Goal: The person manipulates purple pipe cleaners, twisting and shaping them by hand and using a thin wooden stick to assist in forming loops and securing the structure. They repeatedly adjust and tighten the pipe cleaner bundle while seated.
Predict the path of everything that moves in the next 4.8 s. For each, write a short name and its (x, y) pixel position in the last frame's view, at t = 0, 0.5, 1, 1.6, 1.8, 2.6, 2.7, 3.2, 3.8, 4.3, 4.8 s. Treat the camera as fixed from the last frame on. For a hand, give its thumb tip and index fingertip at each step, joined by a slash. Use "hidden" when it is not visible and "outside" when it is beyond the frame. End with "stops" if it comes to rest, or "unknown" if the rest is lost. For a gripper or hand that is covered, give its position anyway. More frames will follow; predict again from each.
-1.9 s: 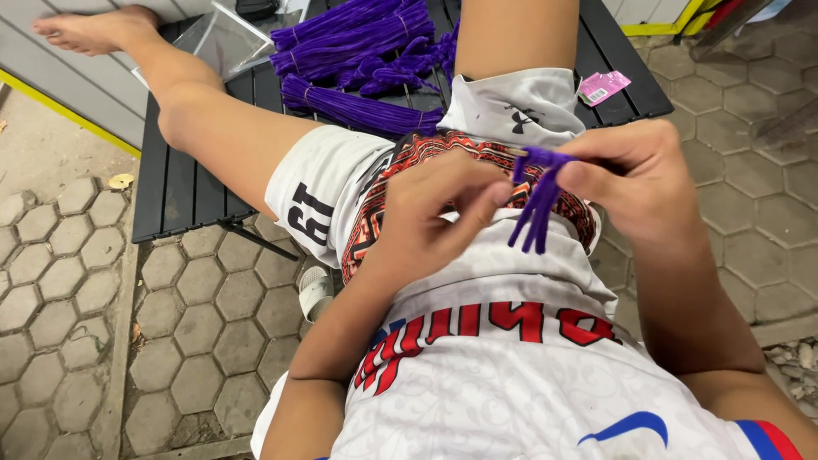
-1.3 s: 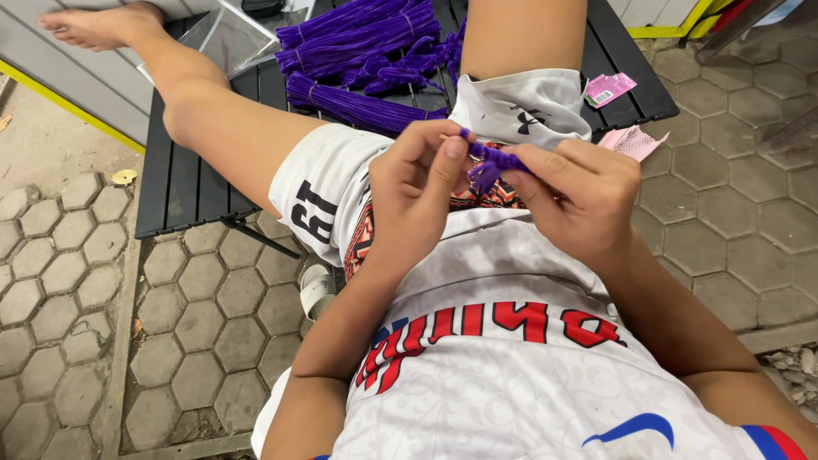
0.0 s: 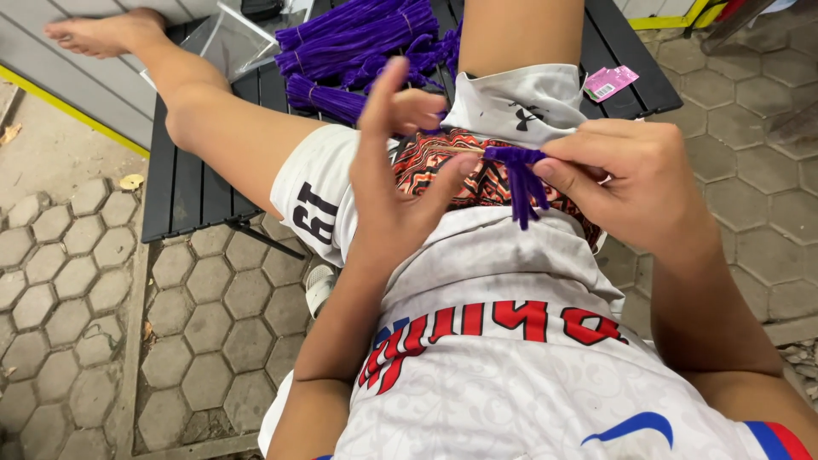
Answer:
purple pipe cleaner flower piece: (520, 176) (524, 154) (501, 173) (508, 156) (513, 156) (517, 172) (514, 165) (483, 131) (486, 135) (526, 178) (494, 163)
thin wooden stick: hidden (523, 133) (486, 135) (480, 123) (495, 132) (493, 152) (490, 134) (451, 116) (455, 116) (516, 152) (475, 141)
left hand: (477, 157)/(418, 73) (500, 171)/(496, 161) (476, 163)/(483, 154) (476, 154)/(487, 138) (488, 165)/(494, 154) (494, 183)/(501, 176) (492, 170)/(495, 166) (462, 140)/(462, 143) (461, 141)/(462, 150) (500, 180)/(499, 188) (463, 166)/(447, 181)
right hand: (539, 159)/(544, 170) (546, 158)/(551, 112) (520, 159)/(515, 169) (541, 156)/(545, 147) (545, 136)/(555, 139) (554, 127)/(574, 140) (554, 128)/(576, 144) (523, 150)/(542, 156) (526, 150)/(537, 153) (556, 127)/(560, 143) (529, 162)/(555, 189)

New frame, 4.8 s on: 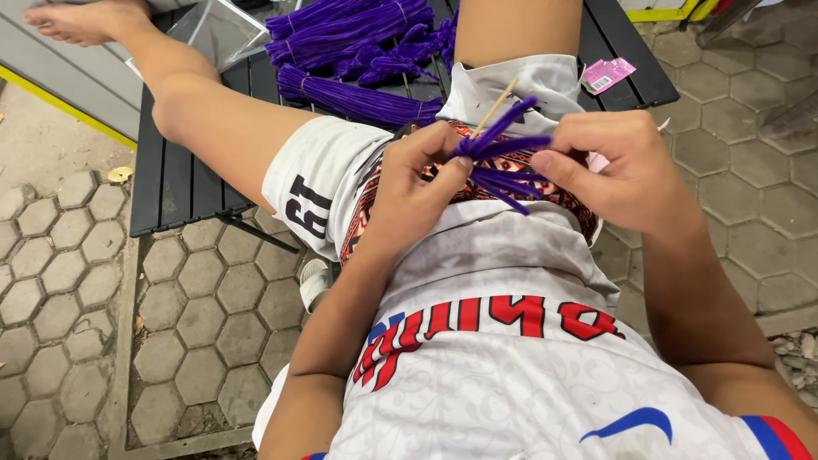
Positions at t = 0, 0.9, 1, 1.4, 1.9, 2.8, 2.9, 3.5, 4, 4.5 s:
purple pipe cleaner flower piece: (496, 156) (478, 150) (481, 130) (484, 118) (478, 128) (459, 120) (466, 118) (477, 128) (464, 123) (470, 127)
thin wooden stick: (477, 133) (457, 124) (454, 112) (453, 105) (441, 118) (424, 110) (433, 91) (445, 94) (432, 87) (440, 86)
left hand: (464, 158)/(448, 174) (440, 144)/(468, 98) (436, 144)/(460, 91) (437, 153)/(453, 86) (453, 129)/(462, 127) (433, 120)/(444, 118) (438, 119)/(448, 115) (449, 126)/(459, 135) (434, 115)/(443, 115) (444, 121)/(451, 120)
right hand: (533, 155)/(559, 182) (539, 158)/(528, 173) (576, 118)/(553, 131) (510, 156)/(516, 159) (507, 149)/(514, 146) (491, 162)/(493, 161) (514, 146)/(516, 127) (523, 140)/(524, 148) (499, 157)/(510, 172) (549, 130)/(526, 146)

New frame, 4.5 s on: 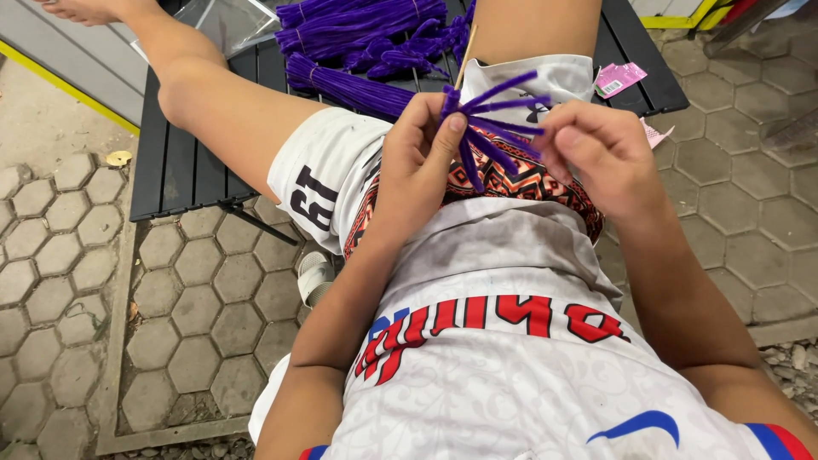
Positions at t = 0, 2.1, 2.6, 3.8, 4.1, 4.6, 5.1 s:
purple pipe cleaner flower piece: (486, 124) (504, 186) (514, 208) (473, 102) (480, 111) (484, 109) (491, 114)
thin wooden stick: (459, 80) (738, 93) (537, 176) hidden hidden hidden hidden
left hand: (461, 117)/(467, 116) (503, 172)/(465, 186) (528, 210)/(511, 201) (472, 125)/(465, 102) (486, 135)/(477, 121) (481, 132)/(489, 141) (487, 137)/(496, 146)
right hand: (566, 130)/(540, 146) outside/(780, 73) (521, 191)/(515, 172) (482, 160)/(485, 114) (509, 131)/(516, 121) (516, 136)/(510, 132) (506, 172)/(505, 164)

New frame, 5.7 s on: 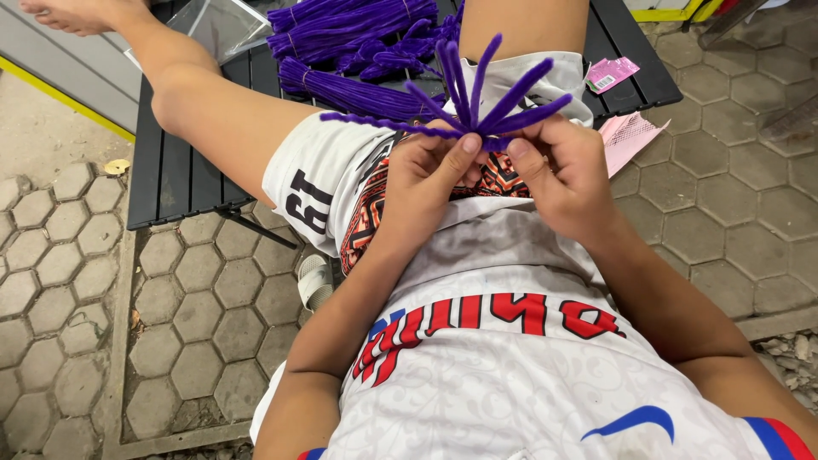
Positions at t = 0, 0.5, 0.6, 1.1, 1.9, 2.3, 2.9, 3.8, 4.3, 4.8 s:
purple pipe cleaner flower piece: (473, 112) (481, 134) (478, 133) (470, 128) (465, 111) (357, 78) (349, 79) (459, 124) (475, 159) (471, 162)
thin wooden stick: hidden hidden hidden hidden hidden (491, 218) (511, 220) hidden hidden hidden
left hand: (475, 141)/(478, 151) (479, 144)/(483, 131) (477, 142)/(481, 130) (465, 141)/(472, 124) (465, 136)/(469, 135) (359, 83)/(370, 86) (353, 79)/(366, 83) (463, 136)/(465, 137) (496, 167)/(504, 152) (494, 180)/(497, 185)
right hand: (512, 135)/(502, 152) (515, 144)/(511, 146) (514, 145)/(512, 145) (500, 150)/(501, 139) (498, 165)/(518, 167) (451, 203)/(467, 212) (470, 197)/(483, 210) (635, 72)/(636, 56) (518, 162)/(516, 156) (547, 159)/(530, 146)

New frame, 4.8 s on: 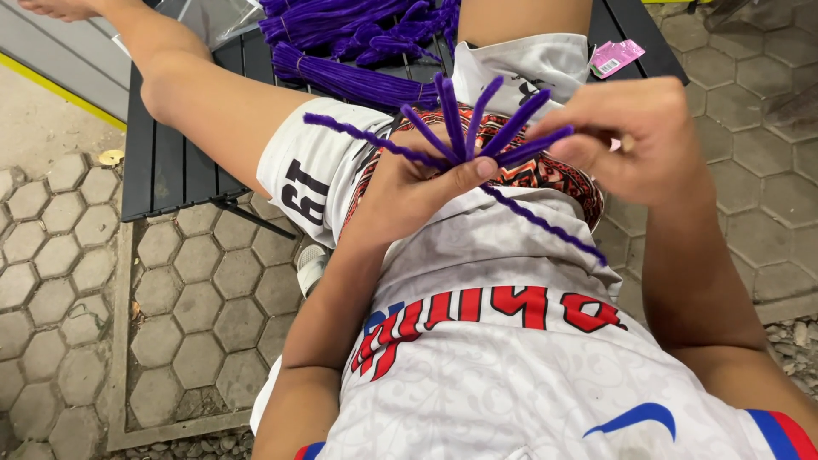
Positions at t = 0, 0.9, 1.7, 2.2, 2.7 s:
purple pipe cleaner flower piece: (473, 148) (491, 167) (480, 110) stops
thin wooden stick: hidden (622, 180) (548, 122) (577, 108) (529, 134)
left hand: (497, 166)/(500, 172) (513, 181)/(507, 194) (489, 122)/(479, 144) (474, 117)/(472, 116) (462, 106)/(457, 127)
right hand: (554, 144)/(535, 131) (517, 161)/(529, 151) (495, 118)/(505, 113) (515, 98)/(521, 125) (472, 121)/(473, 110)

